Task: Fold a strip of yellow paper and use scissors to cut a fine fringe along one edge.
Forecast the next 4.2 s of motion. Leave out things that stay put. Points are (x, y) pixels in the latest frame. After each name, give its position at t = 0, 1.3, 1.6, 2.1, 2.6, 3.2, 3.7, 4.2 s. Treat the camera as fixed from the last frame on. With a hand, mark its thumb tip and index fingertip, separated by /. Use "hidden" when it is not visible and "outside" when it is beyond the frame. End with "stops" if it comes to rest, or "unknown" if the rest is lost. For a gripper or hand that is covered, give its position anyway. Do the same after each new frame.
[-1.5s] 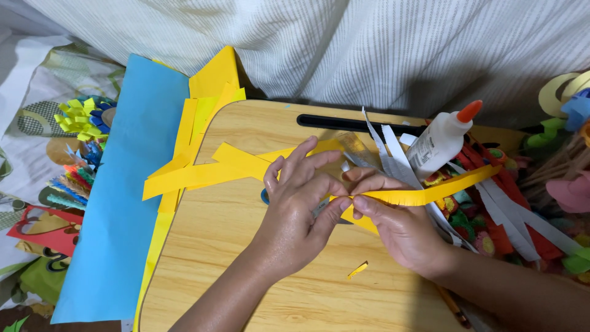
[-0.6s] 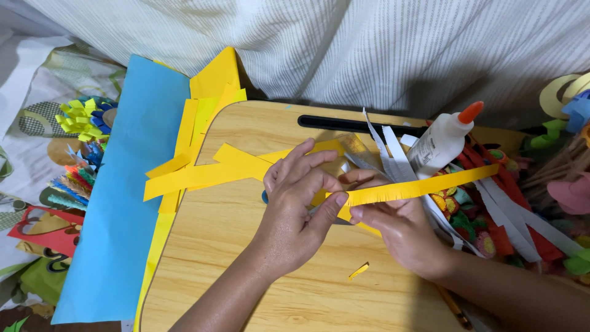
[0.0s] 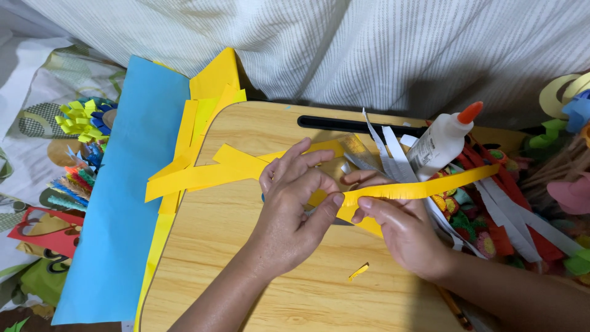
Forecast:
right hand: (363, 201)/(355, 195) (349, 213)/(347, 219) (347, 217)/(341, 213) (348, 216)/(346, 206) (351, 214)/(350, 222) (352, 211)/(350, 217) (345, 216)/(347, 207) (347, 219)/(346, 210)

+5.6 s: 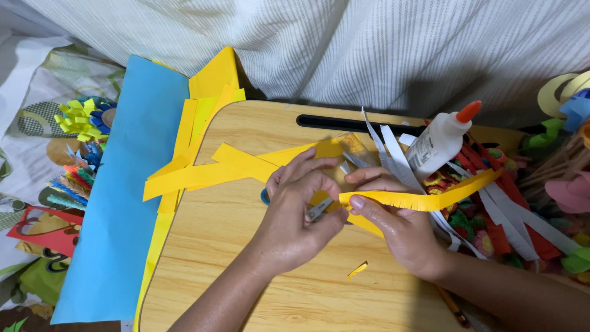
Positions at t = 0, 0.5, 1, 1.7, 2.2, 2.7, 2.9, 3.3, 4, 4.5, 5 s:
folded yellow paper strip with fringe: (424, 203) (407, 164) (412, 181) (439, 170) (441, 168) (450, 166) (455, 162) (454, 162) (461, 159) (441, 175) (432, 183)
blue-handled scissors: (313, 213) (313, 213) (313, 213) (310, 215) (303, 217) (342, 220) (356, 215) (374, 218) (364, 206) (360, 202) (362, 207)
left hand: (344, 217)/(339, 204) (298, 178)/(294, 181) (271, 167)/(279, 169) (281, 242)/(286, 224) (274, 230)/(281, 226) (313, 245)/(317, 238) (326, 238)/(333, 236) (346, 246)/(346, 244) (346, 242)/(356, 224) (356, 250)/(361, 207) (360, 250)/(359, 217)
right hand: (357, 200)/(348, 198) (404, 180)/(392, 144) (384, 178)/(382, 165) (397, 161)/(395, 149) (398, 158)/(398, 148) (406, 151)/(405, 139) (414, 146)/(414, 135) (411, 147)/(413, 137) (419, 145)/(425, 134) (399, 164)/(397, 155) (387, 181)/(393, 169)

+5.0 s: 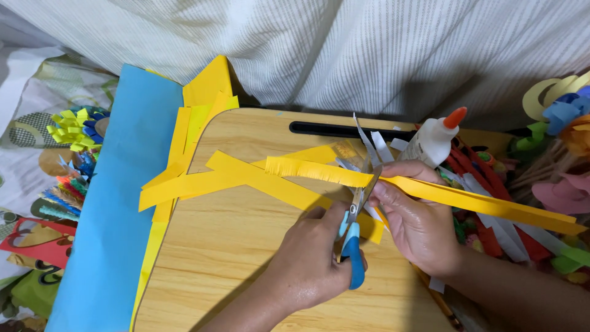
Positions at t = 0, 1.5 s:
left hand: (353, 257)/(352, 224) (353, 256)/(355, 239)

